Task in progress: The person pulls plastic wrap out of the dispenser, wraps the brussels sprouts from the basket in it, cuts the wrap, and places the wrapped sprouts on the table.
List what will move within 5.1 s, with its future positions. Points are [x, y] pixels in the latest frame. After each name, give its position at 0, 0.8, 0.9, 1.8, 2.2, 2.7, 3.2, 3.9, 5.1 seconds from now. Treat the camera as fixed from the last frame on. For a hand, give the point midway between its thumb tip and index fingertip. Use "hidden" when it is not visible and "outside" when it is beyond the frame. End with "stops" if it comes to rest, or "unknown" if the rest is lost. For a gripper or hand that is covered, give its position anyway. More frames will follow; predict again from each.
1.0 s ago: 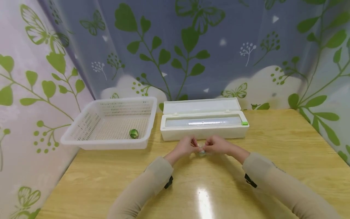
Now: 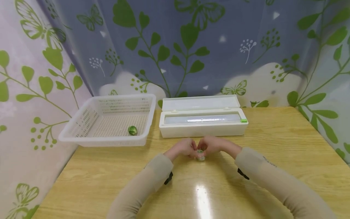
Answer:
brussels sprout in plastic wrap: [201, 155] [199, 137] [199, 134] [201, 144] [201, 145] [202, 143] [203, 149] [200, 147] [201, 156]
left hand: [196, 151] [196, 130] [195, 128] [194, 151] [197, 143] [199, 143] [197, 148] [196, 143] [198, 152]
right hand: [198, 150] [198, 133] [199, 132] [201, 141] [201, 143] [203, 140] [203, 144] [200, 144] [201, 151]

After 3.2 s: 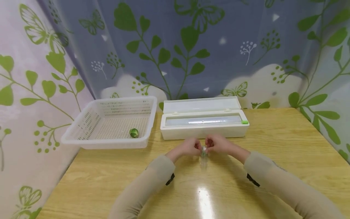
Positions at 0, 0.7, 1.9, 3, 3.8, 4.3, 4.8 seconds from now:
brussels sprout in plastic wrap: [204, 150] [201, 148] [202, 157] [200, 149] stops
right hand: [205, 145] [201, 146] [202, 153] [200, 145] [201, 147] stops

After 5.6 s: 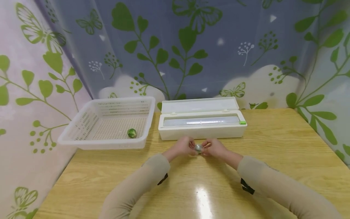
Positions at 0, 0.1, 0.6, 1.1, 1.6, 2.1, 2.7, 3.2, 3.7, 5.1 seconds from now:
brussels sprout in plastic wrap: [198, 148] [197, 148] [197, 144] [198, 140] [198, 139] [197, 139] [198, 138] [205, 137] [218, 137] [253, 141]
left hand: [194, 149] [194, 148] [195, 145] [195, 143] [192, 137] [194, 138] [194, 138] [190, 135] [181, 137] [172, 138]
right hand: [200, 147] [199, 146] [196, 142] [197, 139] [199, 136] [198, 136] [195, 138] [203, 137] [215, 136] [250, 139]

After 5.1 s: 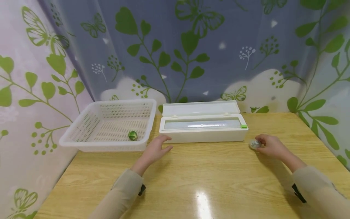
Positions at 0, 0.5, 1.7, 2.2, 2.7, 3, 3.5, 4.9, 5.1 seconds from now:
clear plastic wrap sheet: hidden hidden [201, 127] [202, 127] [202, 127] [202, 124] [202, 122] [202, 120] [202, 119]
left hand: [173, 141] [174, 139] [181, 129] [180, 130] [178, 126] [174, 123] [176, 122] [173, 117] [171, 115]
right hand: [251, 142] [250, 139] [221, 128] [223, 128] [221, 125] [225, 122] [223, 121] [232, 115] [233, 113]

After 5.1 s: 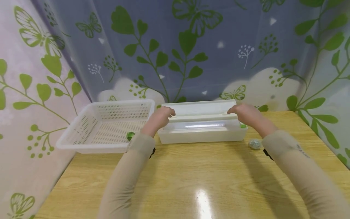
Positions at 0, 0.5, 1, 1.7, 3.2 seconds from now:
clear plastic wrap sheet: [201, 119] [202, 117] [201, 114] [201, 106] [201, 96]
left hand: [170, 116] [168, 110] [166, 104] [161, 95] [155, 76]
right hand: [232, 113] [233, 109] [237, 102] [240, 90] [248, 64]

